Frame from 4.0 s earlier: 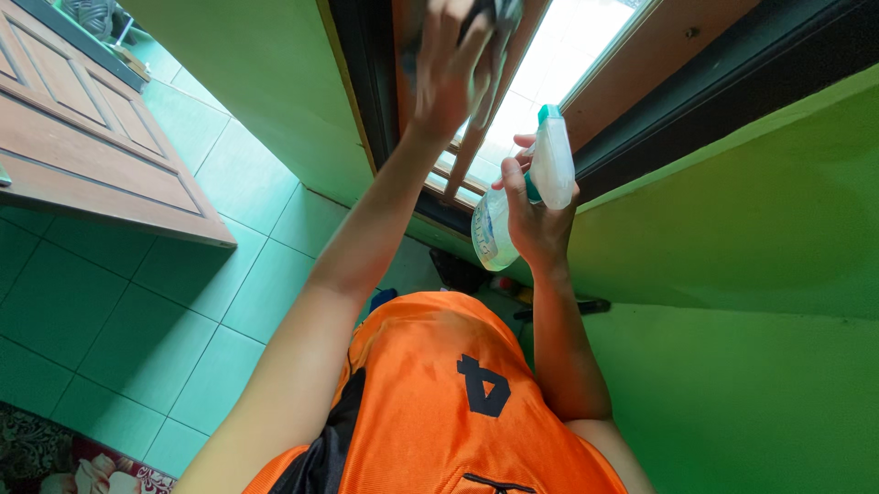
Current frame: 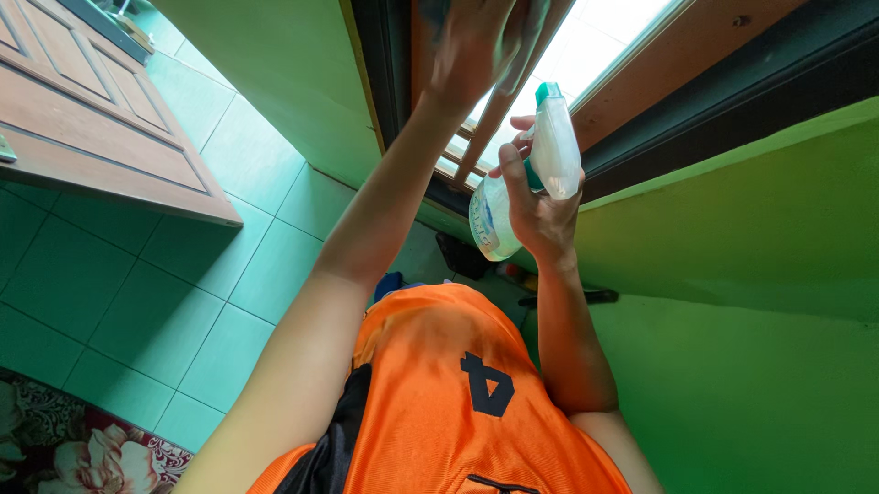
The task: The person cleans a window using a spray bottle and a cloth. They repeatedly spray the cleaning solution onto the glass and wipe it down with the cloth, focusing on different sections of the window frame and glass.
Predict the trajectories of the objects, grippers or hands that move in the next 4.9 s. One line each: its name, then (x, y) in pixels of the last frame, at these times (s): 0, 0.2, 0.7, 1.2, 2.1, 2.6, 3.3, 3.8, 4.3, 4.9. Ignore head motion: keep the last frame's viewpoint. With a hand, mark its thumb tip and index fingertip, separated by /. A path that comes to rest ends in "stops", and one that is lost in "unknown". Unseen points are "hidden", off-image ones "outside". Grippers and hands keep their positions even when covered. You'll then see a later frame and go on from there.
gray cleaning cloth: (514, 27) (475, 73) (468, 107) (476, 84) (494, 30) (464, 122) (512, 37) (484, 32) (491, 27) (498, 25)
left hand: (519, 19)/outside (485, 92)/(479, 74) (467, 111)/(468, 97) unknown

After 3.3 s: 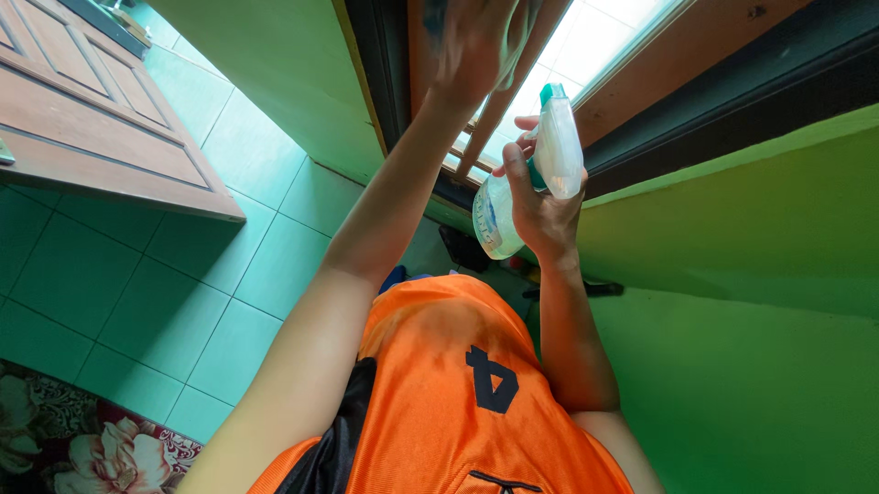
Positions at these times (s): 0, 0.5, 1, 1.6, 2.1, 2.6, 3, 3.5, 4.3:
clear spray bottle with teal nozzle: (536, 170) (536, 169) (535, 174) (533, 172) (535, 172) (537, 177) (539, 183) (544, 208) (528, 210)
gray cleaning cloth: (505, 21) (477, 17) (484, 11) (491, 9) (483, 57) (458, 118) (477, 85) (464, 126) (474, 148)
left hand: (528, 15)/outside (516, 42)/(520, 13) (520, 38)/(521, 8) (508, 58)/(515, 10) (499, 81)/(501, 52) (475, 144)/(478, 109) (490, 111)/(489, 89) (456, 131)/(462, 116) (470, 154)/(474, 137)
right hand: (507, 151)/(515, 124) (507, 149)/(514, 123) (505, 151)/(513, 125) (502, 152)/(510, 125) (505, 151)/(514, 126) (508, 156)/(517, 132) (509, 160)/(518, 137) (524, 187)/(535, 170) (513, 191)/(521, 178)

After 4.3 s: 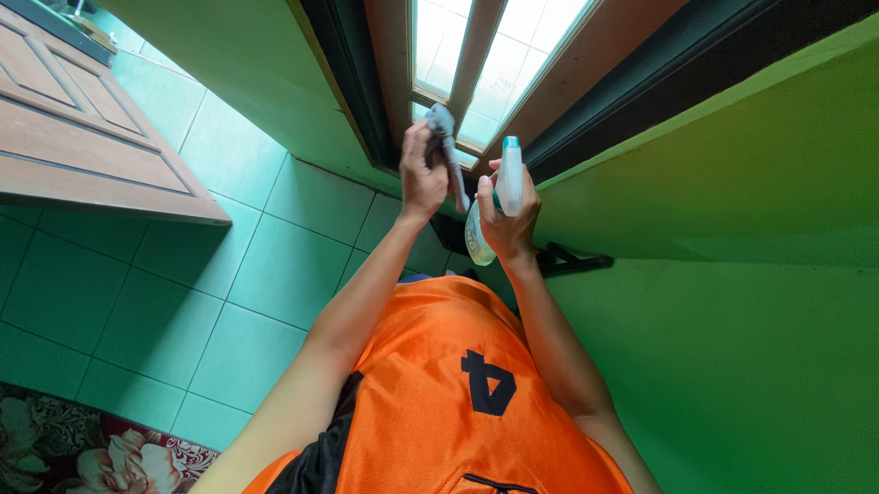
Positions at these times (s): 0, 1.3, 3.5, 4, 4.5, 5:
clear spray bottle with teal nozzle: (501, 196) (522, 204) (530, 196) (530, 206) (529, 203) (532, 214)
gray cleaning cloth: (442, 137) (521, 54) hidden (485, 135) (518, 68) (478, 137)
left hand: (438, 144)/(440, 126) (521, 95)/(536, 65) (561, 9)/outside (485, 165)/(485, 139) (526, 114)/(526, 75) (488, 163)/(480, 132)
right hand: (484, 178)/(492, 165) (497, 188)/(505, 171) (505, 181)/(512, 163) (504, 189)/(513, 173) (505, 188)/(512, 170) (507, 198)/(515, 182)

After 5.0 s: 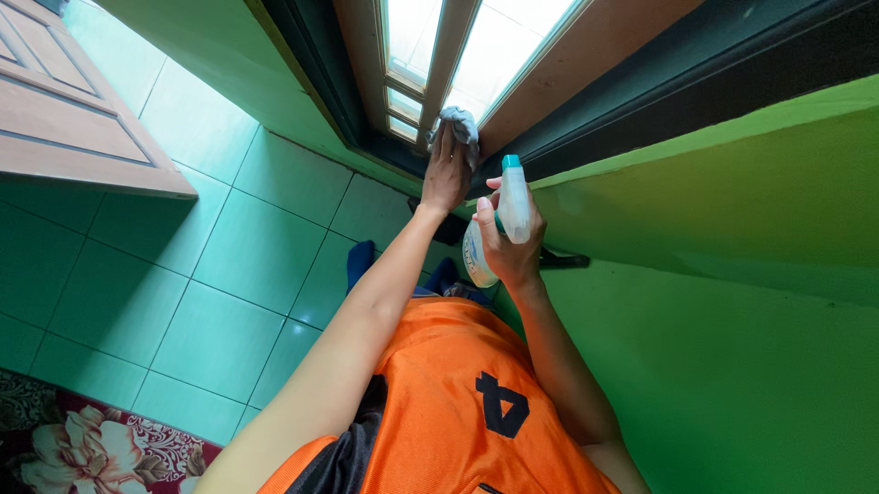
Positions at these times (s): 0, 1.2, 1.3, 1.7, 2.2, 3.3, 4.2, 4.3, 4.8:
clear spray bottle with teal nozzle: (504, 218) (500, 219) (500, 219) (500, 221) (474, 206) (392, 168) (404, 161) (403, 165) (407, 169)
gray cleaning cloth: (459, 130) (481, 101) (498, 78) (463, 127) (412, 134) outside outside (369, 18) (373, 7)
left hand: (468, 157)/(462, 125) (495, 137)/(494, 99) (509, 116)/(511, 82) (467, 145)/(468, 119) (418, 152)/(406, 126) (385, 20)/outside (409, 3)/outside (389, 52)/(372, 21) (402, 45)/(376, 9)
right hand: (480, 201)/(489, 185) (478, 201)/(485, 184) (477, 200)/(485, 182) (477, 203)/(485, 188) (447, 189)/(455, 173) (369, 146)/(378, 132) (375, 146)/(386, 126) (374, 146)/(384, 129) (381, 150)/(389, 134)

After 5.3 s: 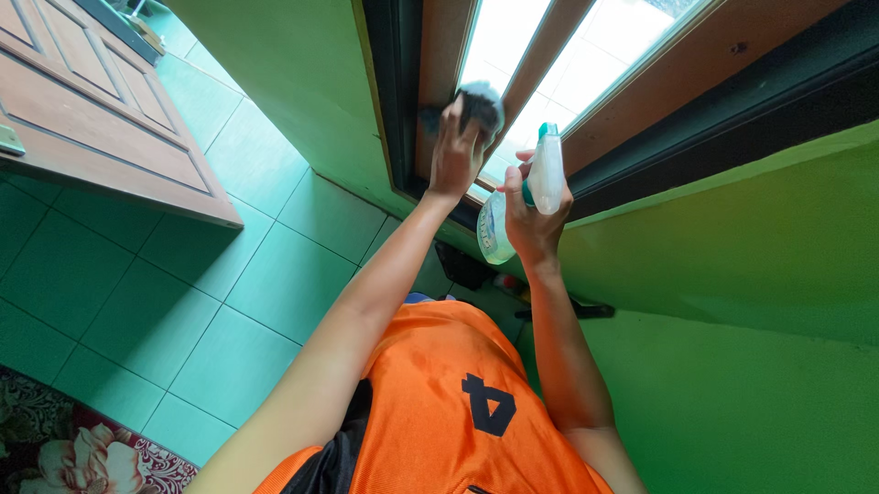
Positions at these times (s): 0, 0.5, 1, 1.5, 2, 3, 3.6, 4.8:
clear spray bottle with teal nozzle: (530, 191) (532, 188) (532, 194) (533, 192) (533, 195) (539, 195) (536, 195) (529, 213)
gray cleaning cloth: (474, 110) (505, 25) (490, 74) (505, 14) (485, 89) (500, 64) (477, 108) (428, 182)
left hand: (484, 134)/(484, 111) (557, 34)/(551, 13) (505, 99)/(492, 71) (536, 9)/outside (492, 106)/(492, 90) (507, 98)/(507, 75) (485, 121)/(480, 101) (392, 143)/(410, 125)
right hand: (511, 170)/(519, 156) (513, 166)/(520, 154) (510, 172)/(517, 160) (512, 169)/(521, 156) (511, 173)/(519, 161) (517, 173)/(527, 161) (515, 172)/(523, 162) (508, 193)/(513, 180)

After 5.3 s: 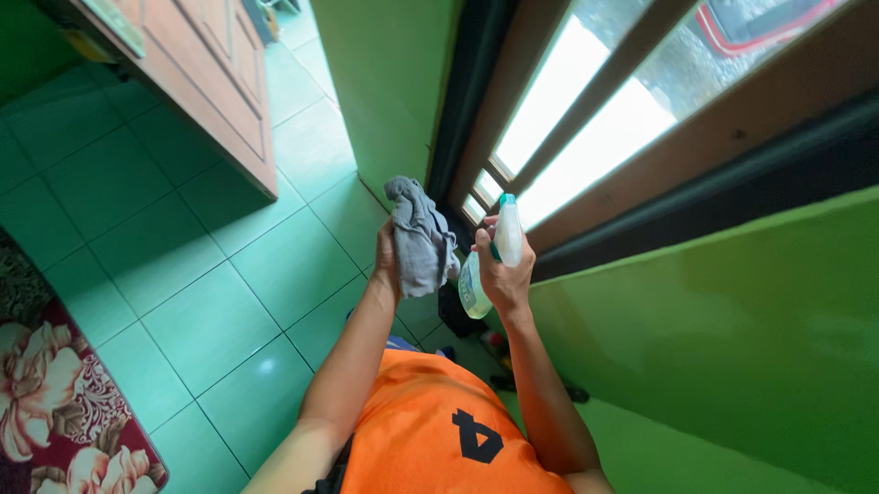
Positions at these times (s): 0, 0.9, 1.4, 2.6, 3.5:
clear spray bottle with teal nozzle: (497, 251) (375, 195) (435, 224) (521, 234) (541, 213)
gray cleaning cloth: (422, 237) (306, 186) (400, 167) (495, 149) (529, 160)
left hand: (403, 202)/(425, 204) (293, 166)/(319, 159) (398, 171)/(393, 138) (495, 158)/(503, 136) (522, 181)/(527, 159)
right hand: (480, 232)/(487, 220) (357, 177)/(363, 168) (423, 200)/(434, 194) (510, 212)/(517, 205) (531, 190)/(541, 181)

